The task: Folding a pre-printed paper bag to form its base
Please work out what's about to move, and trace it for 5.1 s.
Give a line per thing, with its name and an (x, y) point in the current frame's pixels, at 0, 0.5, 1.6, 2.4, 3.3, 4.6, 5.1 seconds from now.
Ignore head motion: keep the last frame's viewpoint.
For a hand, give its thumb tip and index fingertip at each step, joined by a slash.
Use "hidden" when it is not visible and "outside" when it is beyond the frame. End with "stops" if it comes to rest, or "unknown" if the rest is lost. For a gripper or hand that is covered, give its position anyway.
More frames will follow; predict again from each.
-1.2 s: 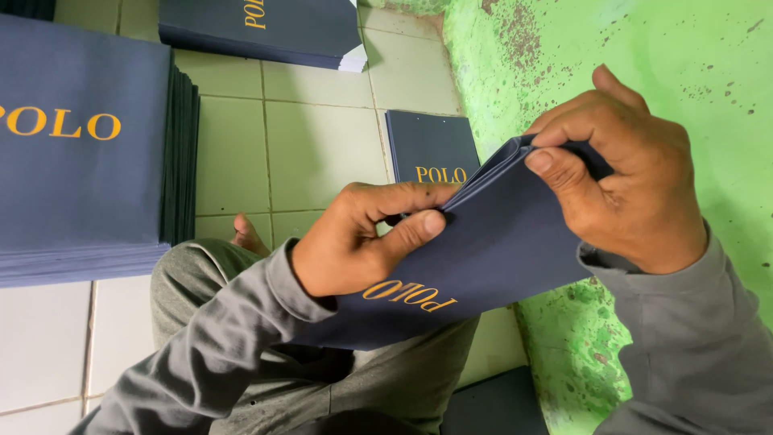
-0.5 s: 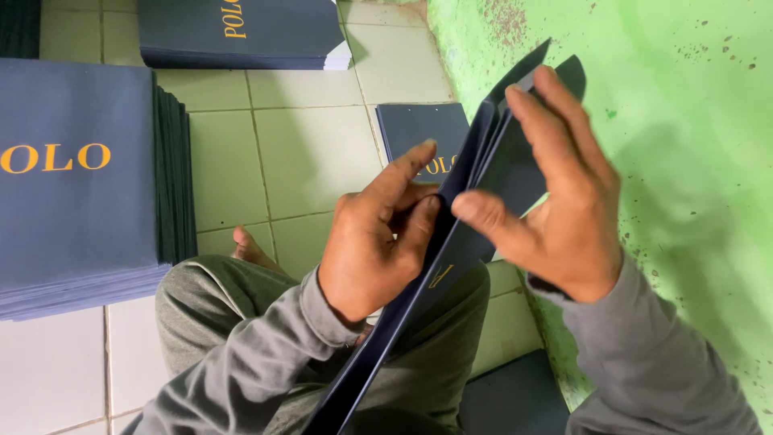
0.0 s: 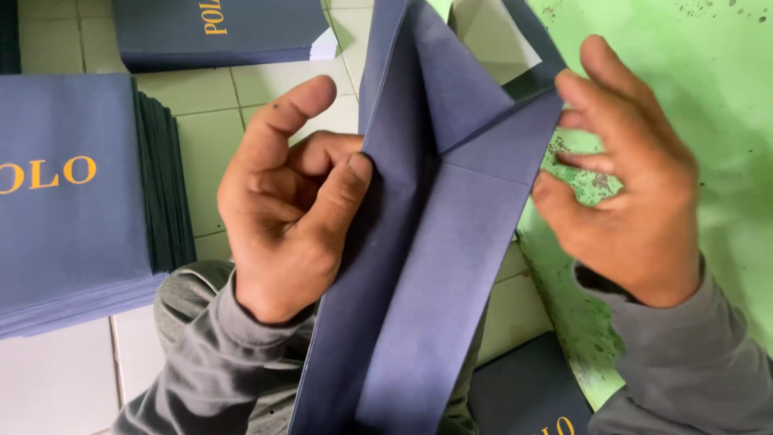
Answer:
navy POLO paper bag: (429, 211) (427, 236) (372, 264) (342, 249) (366, 256) (356, 252) (381, 258)
left hand: (357, 165)/(322, 91) (316, 244)/(265, 176) (345, 291)/(243, 274) (352, 279)/(259, 267) (348, 284)/(327, 220) (364, 279)/(334, 216) (337, 260)/(345, 214)
right hand: (541, 174)/(573, 80) (509, 176)/(563, 151) (414, 254)/(431, 184) (363, 247)/(386, 145) (393, 218)/(361, 195) (358, 212)/(378, 128) (319, 224)/(314, 106)

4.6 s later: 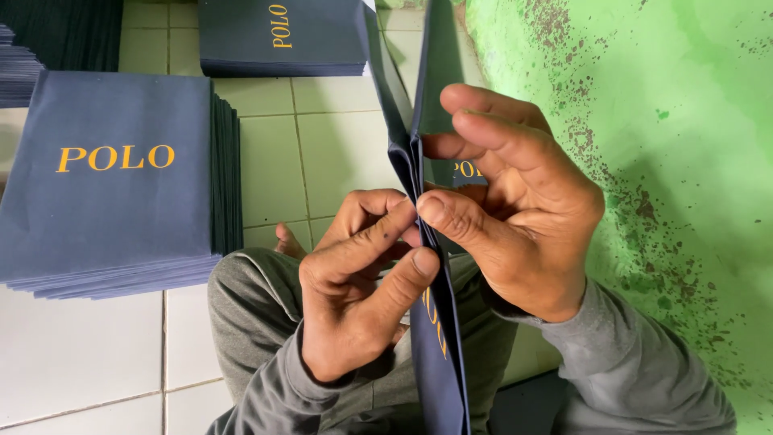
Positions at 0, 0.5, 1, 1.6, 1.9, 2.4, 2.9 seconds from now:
navy POLO paper bag: (426, 236) (447, 243) (497, 235) (465, 207) (456, 125) (421, 119) (386, 74)
left hand: (427, 262)/(411, 201) (403, 244)/(416, 202) (406, 198)/(405, 163) (409, 141)/(403, 151) (320, 90)/(314, 57) (307, 59)/(285, 40) (334, 82)/(319, 52)
right hand: (431, 201)/(461, 126) (401, 205)/(405, 105) (399, 164)/(458, 127) (405, 128)/(447, 125) (539, 75)/outside (535, 82)/(522, 58) (447, 96)/(472, 45)

